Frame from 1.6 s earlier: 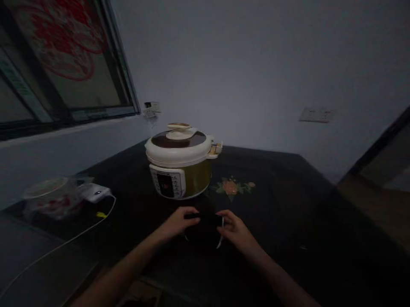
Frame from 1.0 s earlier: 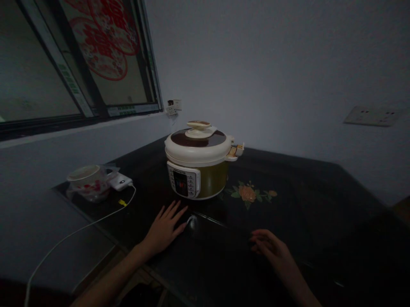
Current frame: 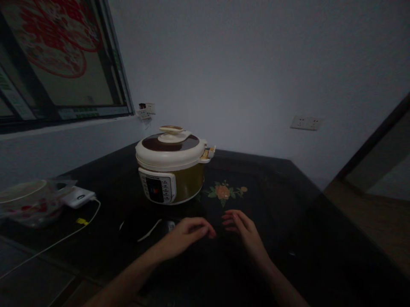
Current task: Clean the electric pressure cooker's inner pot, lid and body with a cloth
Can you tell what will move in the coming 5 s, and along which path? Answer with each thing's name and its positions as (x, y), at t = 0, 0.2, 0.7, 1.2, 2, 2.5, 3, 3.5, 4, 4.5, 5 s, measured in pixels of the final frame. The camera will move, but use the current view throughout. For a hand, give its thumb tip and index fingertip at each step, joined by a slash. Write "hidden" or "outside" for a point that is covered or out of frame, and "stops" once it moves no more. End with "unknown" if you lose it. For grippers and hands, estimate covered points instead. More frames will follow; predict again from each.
left hand: (211, 230)/(214, 238) (238, 216)/(240, 227) (237, 227)/(235, 234) (233, 229)/(236, 234) stops
right hand: (233, 213)/(226, 215) (235, 204)/(221, 210) (228, 213)/(219, 217) (225, 214)/(216, 216) stops

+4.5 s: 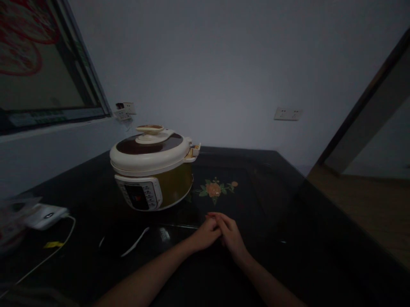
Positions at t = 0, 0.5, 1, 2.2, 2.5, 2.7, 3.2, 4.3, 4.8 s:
left hand: (226, 229)/(230, 233) (226, 229)/(232, 232) (225, 230)/(232, 233) (225, 229)/(232, 234) (225, 230)/(231, 234) (226, 229)/(231, 234) (226, 228)/(230, 236) (121, 146)/(129, 149) (122, 148)/(132, 149)
right hand: (215, 214)/(207, 217) (215, 214)/(206, 217) (215, 215)/(206, 218) (215, 216)/(207, 218) (215, 216)/(207, 218) (215, 216)/(206, 218) (214, 215)/(207, 220) (185, 155)/(190, 153) (187, 154)/(194, 152)

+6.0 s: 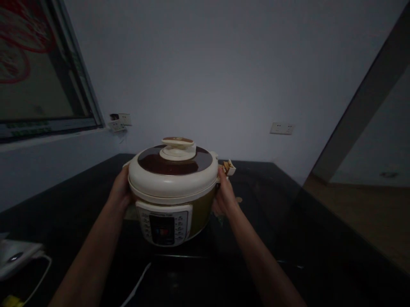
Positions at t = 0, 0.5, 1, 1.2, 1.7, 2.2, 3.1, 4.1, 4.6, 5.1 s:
black cloth with white edges: (115, 281) (115, 281) (115, 281) (115, 281) (115, 281) (115, 281) (106, 272) (170, 295) (178, 279) (152, 278)
electric pressure cooker body: (174, 220) (165, 222) stops
left hand: (140, 163)/(146, 162) (137, 166)/(145, 164) (140, 168)/(148, 165) (140, 167)/(149, 165) (141, 167)/(150, 166) (115, 182)/(128, 180) (112, 255)/(118, 254) outside/(173, 277) (146, 302)/(171, 283) (108, 274)/(123, 275)
right hand: (218, 167)/(213, 166) (220, 164)/(219, 163) (221, 165)/(218, 164) (222, 166)/(219, 164) (221, 167)/(218, 166) (218, 198)/(221, 191) (208, 234)/(214, 232) outside/(181, 282) outside/(185, 278) (187, 279)/(185, 273)

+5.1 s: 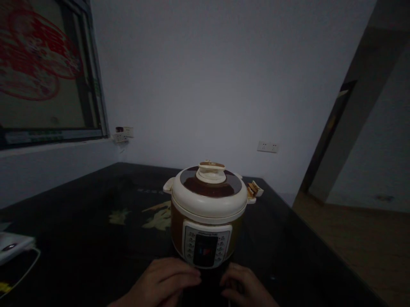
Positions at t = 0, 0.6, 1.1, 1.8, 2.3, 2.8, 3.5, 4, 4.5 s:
black cloth with white edges: (206, 292) outside stops
left hand: (180, 285)/(203, 282) (183, 177)/(185, 172) (184, 178)/(185, 172) (183, 175)/(184, 170) (183, 176)/(185, 171) (183, 176)/(184, 172) (182, 176)/(184, 171) (181, 174)/(183, 170) (177, 173)/(178, 173)
right hand: (224, 297)/(220, 292) (212, 178)/(210, 168) (195, 167)/(202, 165) (195, 164)/(202, 164) (195, 164)/(202, 163) (196, 164)/(203, 162) (197, 163)/(204, 162) (197, 163)/(205, 163) (196, 168)/(204, 163)

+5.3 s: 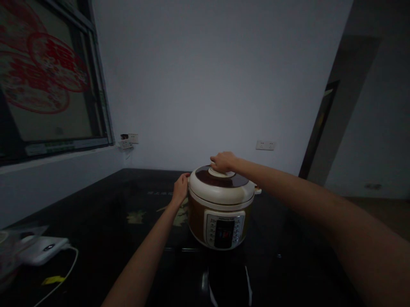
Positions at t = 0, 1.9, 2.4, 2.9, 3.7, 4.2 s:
cream and brown cooker lid: (222, 181) (356, 220) (367, 258) (332, 279) (313, 270) (313, 270)
left hand: (192, 175)/(190, 174) (290, 254)/(326, 271) (298, 264)/(299, 262) (283, 265)/(275, 249) (273, 242)/(271, 241) (270, 237)/(269, 240)

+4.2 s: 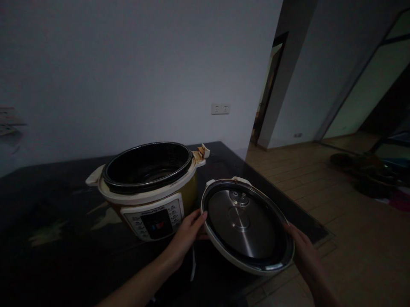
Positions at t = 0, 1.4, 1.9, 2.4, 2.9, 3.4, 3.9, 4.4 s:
cream and brown cooker lid: (247, 226) (242, 219) (243, 218) (243, 216) (239, 215) stops
dark inner pot: (149, 167) (149, 167) (149, 167) (149, 167) (149, 167) (156, 164) (157, 163) (154, 156)
left hand: (210, 212)/(212, 211) (203, 225)/(209, 217) (203, 229)/(198, 210) (204, 225)/(196, 208) (116, 205)/(138, 197) (123, 163)/(117, 161) (123, 164)/(121, 161) (117, 152)/(114, 150)

